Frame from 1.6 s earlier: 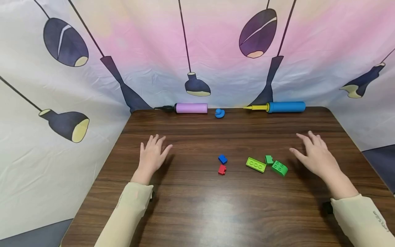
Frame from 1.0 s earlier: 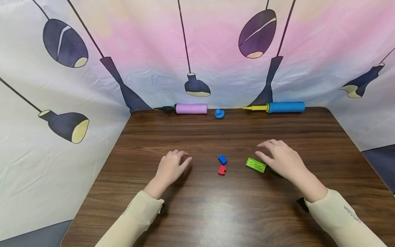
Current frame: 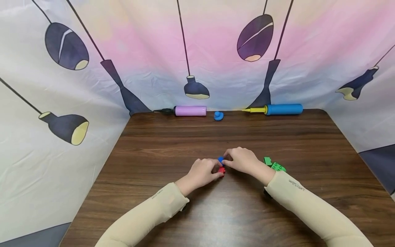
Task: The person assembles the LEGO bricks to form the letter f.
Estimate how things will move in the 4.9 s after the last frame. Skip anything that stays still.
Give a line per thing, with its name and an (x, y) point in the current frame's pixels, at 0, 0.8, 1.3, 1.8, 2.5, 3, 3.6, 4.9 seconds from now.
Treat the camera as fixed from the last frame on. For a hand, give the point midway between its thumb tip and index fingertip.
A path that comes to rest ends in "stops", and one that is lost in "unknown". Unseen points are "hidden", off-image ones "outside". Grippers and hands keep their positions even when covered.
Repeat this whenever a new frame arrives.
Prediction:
small red brick: (222, 171) (220, 171) (219, 170) (218, 168) (215, 166) (215, 166) (215, 163) (215, 162)
left hand: (218, 172) (218, 173) (215, 172) (213, 169) (209, 166) (209, 169) (208, 164) (207, 162)

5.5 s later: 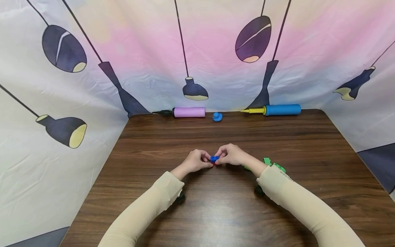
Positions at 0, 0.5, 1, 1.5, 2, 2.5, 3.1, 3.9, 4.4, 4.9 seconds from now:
right hand: (211, 161) (211, 162) (210, 163) (211, 163) (210, 164) (210, 164) (210, 161) (214, 158) (227, 154) (240, 165)

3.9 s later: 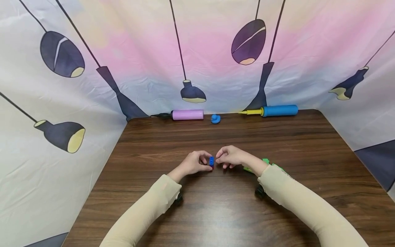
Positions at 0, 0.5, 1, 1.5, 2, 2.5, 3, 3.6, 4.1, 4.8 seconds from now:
long lime green brick: (249, 169) (249, 169) (253, 170) (250, 167) (242, 159) (233, 152) (229, 149) (221, 148) (217, 152) (213, 156)
right hand: (212, 160) (226, 156) (239, 166) (242, 169) (233, 159) (225, 149) (225, 150) (218, 149) (215, 151) (210, 157)

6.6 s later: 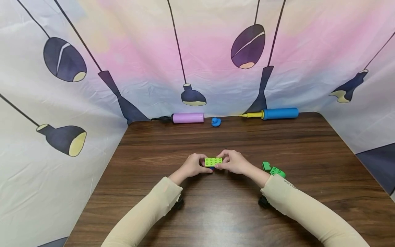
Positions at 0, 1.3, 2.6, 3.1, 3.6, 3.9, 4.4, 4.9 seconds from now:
small green brick: (267, 166) (267, 166) (267, 166) (267, 166) (266, 166) (265, 166) (257, 159) (247, 150)
right hand: (211, 163) (212, 164) (254, 156) (260, 166) (261, 168) (260, 168) (251, 160) (240, 151)

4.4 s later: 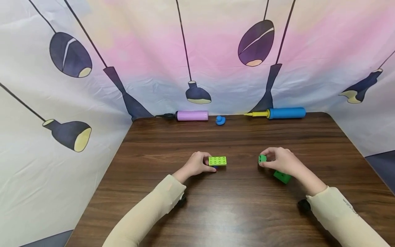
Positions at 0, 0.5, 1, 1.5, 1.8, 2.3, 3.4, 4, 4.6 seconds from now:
small green brick: (262, 160) (252, 150) (246, 144) (236, 146) (233, 147) (230, 148) (218, 155) stops
right hand: (256, 160) (244, 151) (239, 144) (229, 147) (225, 148) (222, 149) (212, 157) stops

